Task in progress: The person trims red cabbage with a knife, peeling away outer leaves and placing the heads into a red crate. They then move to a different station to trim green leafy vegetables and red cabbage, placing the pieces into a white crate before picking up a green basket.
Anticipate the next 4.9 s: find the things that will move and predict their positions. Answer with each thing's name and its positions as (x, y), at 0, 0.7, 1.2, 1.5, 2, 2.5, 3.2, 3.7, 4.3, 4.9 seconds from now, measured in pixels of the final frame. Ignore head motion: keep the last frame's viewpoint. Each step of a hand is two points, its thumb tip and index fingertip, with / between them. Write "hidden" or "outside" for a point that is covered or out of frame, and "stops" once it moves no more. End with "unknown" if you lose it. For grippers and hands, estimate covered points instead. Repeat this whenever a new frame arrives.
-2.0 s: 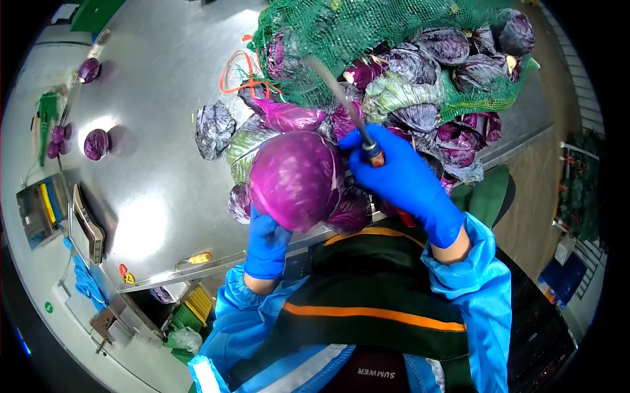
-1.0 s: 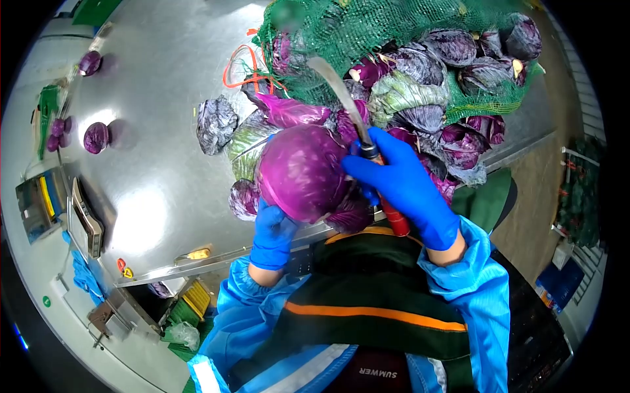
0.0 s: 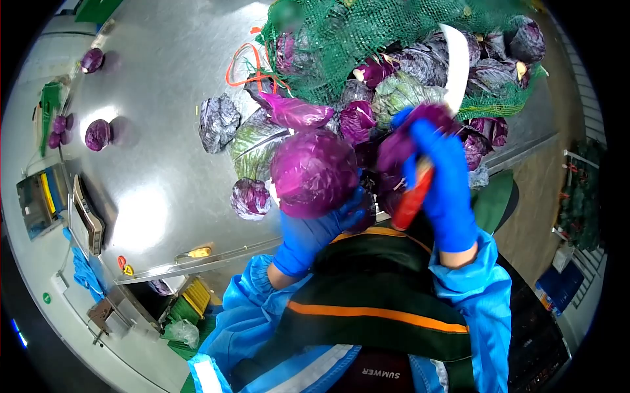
curved knife with red handle: (437, 138) (417, 163) (393, 159) (389, 178) (399, 189) (386, 232) (370, 191) (361, 169) (377, 180) (399, 194)
red cabbage head: (314, 174) (333, 190) (352, 179) (312, 158) (280, 186) (278, 214) (284, 203) (353, 162) (371, 151) (425, 197)
purple cabbage leaf: (411, 136) (426, 58) stops
left hand: (337, 209)/(332, 171) (360, 227)/(354, 184) (281, 200)/(303, 159) (332, 207)/(300, 153) (295, 183)/(305, 152) (258, 179)/(276, 146) (288, 240)/(256, 150) (350, 189)/(309, 142) (361, 183)/(318, 140) (358, 236)/(317, 158)
right hand: (412, 130)/(402, 126) (382, 181)/(386, 130) (396, 142)/(380, 129) (371, 190)/(369, 158) (387, 208)/(380, 174) (390, 236)/(375, 213) (409, 208)/(403, 181) (379, 200)/(372, 168) (381, 152)/(378, 126) (381, 202)/(394, 152)

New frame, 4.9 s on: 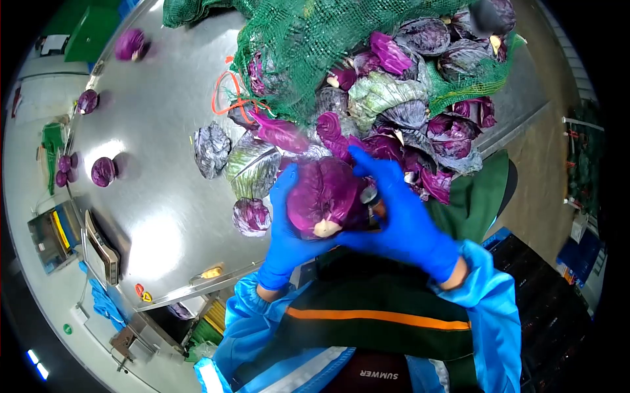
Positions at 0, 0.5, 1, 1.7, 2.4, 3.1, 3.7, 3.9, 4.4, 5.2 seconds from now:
curved knife with red handle: (370, 195) (391, 154) (378, 185) (409, 182) (446, 131) (412, 159) (500, 183) (571, 141) hidden (561, 93)
red cabbage head: (325, 197) (315, 201) (309, 193) (332, 189) (196, 188) (127, 103) stops
purple cabbage leaf: hidden (352, 162) (315, 126) (315, 126) (315, 126) hidden hidden hidden hidden hidden
bunch of loose cabbage leaves: (392, 120) (392, 120) (392, 120) (392, 120) (392, 120) (374, 118) (397, 128) (476, 79) (507, 29) (489, 54)
left hand: (343, 240)/(294, 172) (334, 239)/(282, 175) (331, 231)/(280, 165) (302, 204)/(308, 177) (183, 215)/(202, 179) (367, 162)/(334, 130) (461, 153)/(463, 127) (560, 112)/(550, 86) unknown
right hand: (355, 205)/(359, 155) (374, 156)/(371, 136) (349, 213)/(342, 167) (378, 227)/(385, 214) (421, 135)/(418, 121) (400, 144)/(408, 134) (480, 182)/(493, 144) (565, 127)/(569, 110) unknown

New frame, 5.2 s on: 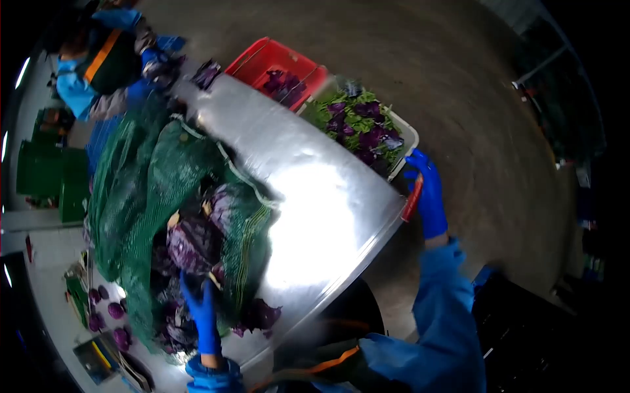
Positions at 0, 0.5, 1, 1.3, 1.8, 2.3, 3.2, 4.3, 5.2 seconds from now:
curved knife with red handle: (415, 187) (420, 234) (420, 280) (430, 214) (402, 176) (408, 143) hidden hidden (381, 80)
white crate of greens: (360, 130) (360, 130) (360, 130) (360, 130) (355, 138) (364, 114) hidden (369, 136) (372, 138)
left hand: (208, 284)/(184, 272) (254, 307)/(227, 291) (314, 305)/(301, 284) (395, 227)/(382, 199) (369, 191)/(356, 195) (366, 206)/(356, 207) unknown
right hand: (417, 160)/(413, 152) (260, 278)/(254, 259) (408, 277)/(416, 262) (435, 196)/(432, 192) (404, 164)/(400, 165) (404, 137)/(399, 134) unknown

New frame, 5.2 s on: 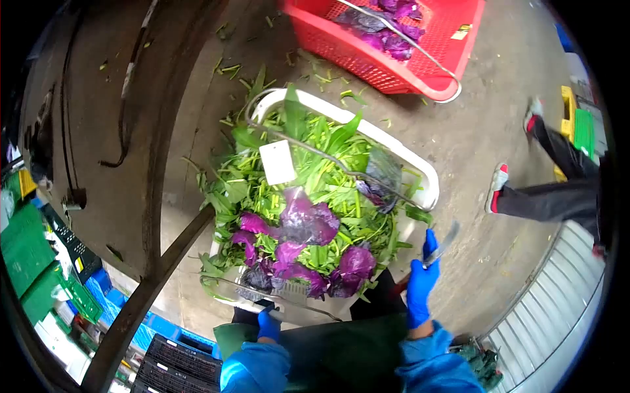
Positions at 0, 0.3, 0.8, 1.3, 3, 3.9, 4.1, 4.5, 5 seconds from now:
curved knife with red handle: (427, 261) (401, 254) (452, 330) outside hidden hidden hidden hidden hidden
white crate of greens: (317, 208) (317, 198) (301, 165) stops
green plastic basket: (584, 133) (584, 133) (584, 133) (584, 133) (584, 133) (584, 133) (584, 133) (597, 148) hidden
left hand: (271, 304)/(271, 301) (267, 298)/(268, 294) (270, 341)/(269, 334) outside unknown
right hand: (402, 259)/(409, 234) (401, 246)/(407, 227) (455, 320)/(456, 304) outside (582, 243)/(583, 243) (592, 178)/(590, 179) (588, 175)/(586, 175) (598, 170)/(597, 170) unknown

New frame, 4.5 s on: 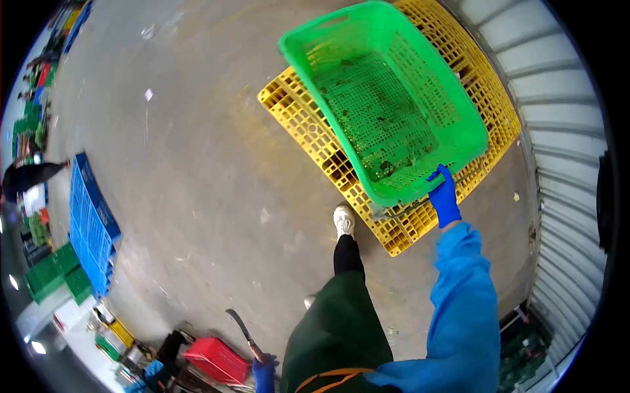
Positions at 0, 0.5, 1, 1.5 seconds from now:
curved knife with red handle: (250, 340) (275, 385) outside outside
green plastic basket: (384, 103) (334, 190) (227, 319) outside
left hand: (271, 360)/(266, 355) (293, 387)/(289, 383) outside outside
right hand: (440, 167)/(438, 168) (271, 260)/(270, 227) (202, 391)/(200, 387) outside

